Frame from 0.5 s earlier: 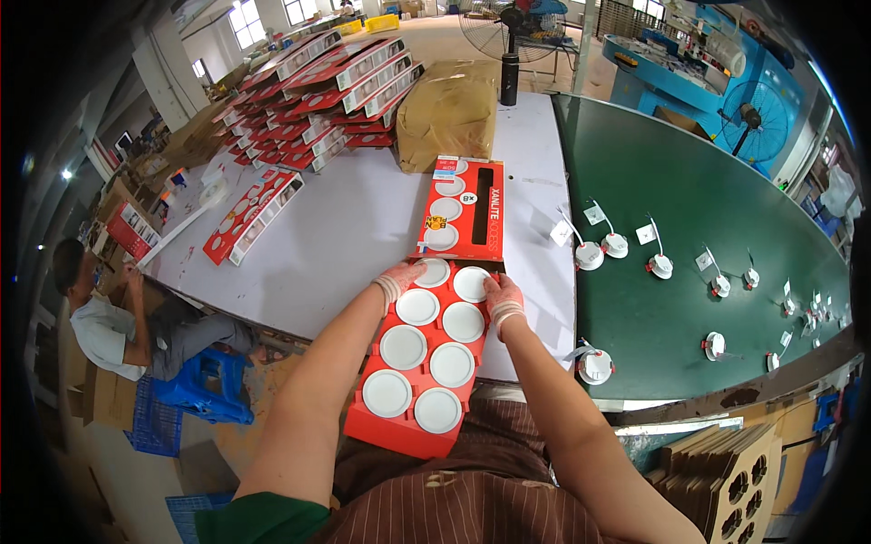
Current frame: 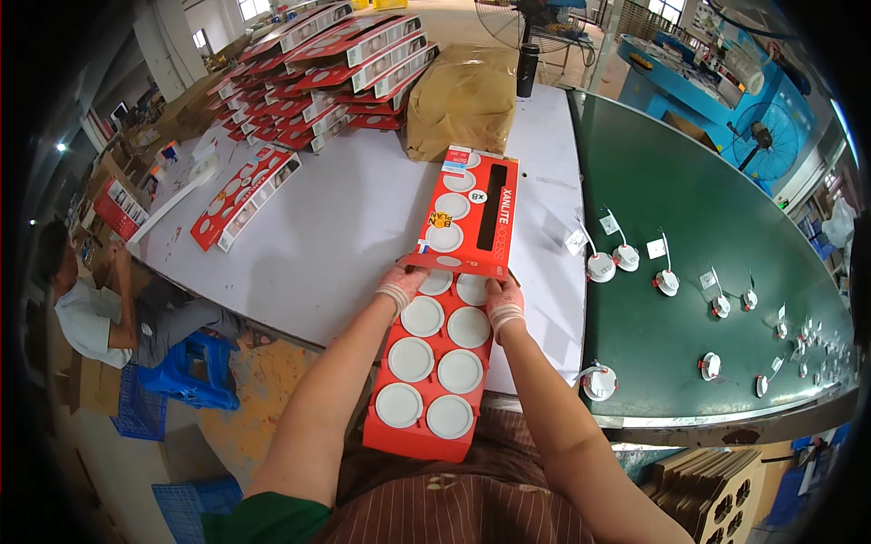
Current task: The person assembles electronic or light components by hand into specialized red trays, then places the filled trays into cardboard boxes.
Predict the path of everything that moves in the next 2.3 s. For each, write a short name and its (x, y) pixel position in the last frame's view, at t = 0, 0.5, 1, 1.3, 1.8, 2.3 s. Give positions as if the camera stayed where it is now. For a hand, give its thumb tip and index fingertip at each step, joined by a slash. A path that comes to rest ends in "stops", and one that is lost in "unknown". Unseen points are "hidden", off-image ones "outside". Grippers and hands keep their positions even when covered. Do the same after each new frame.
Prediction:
red tray of white round lights: (435, 356) (438, 344) (434, 338) (438, 334) (434, 325) (437, 324)
left hand: (425, 261)/(423, 254) (430, 275)/(419, 274) (414, 309)/(405, 307) (416, 314)/(403, 314) (424, 326)/(413, 285) (405, 366)/(394, 320)
right hand: (489, 278)/(490, 273) (487, 293)/(495, 290) (476, 316)/(488, 321) (470, 327)/(485, 321) (464, 334)/(477, 294) (449, 387)/(452, 344)

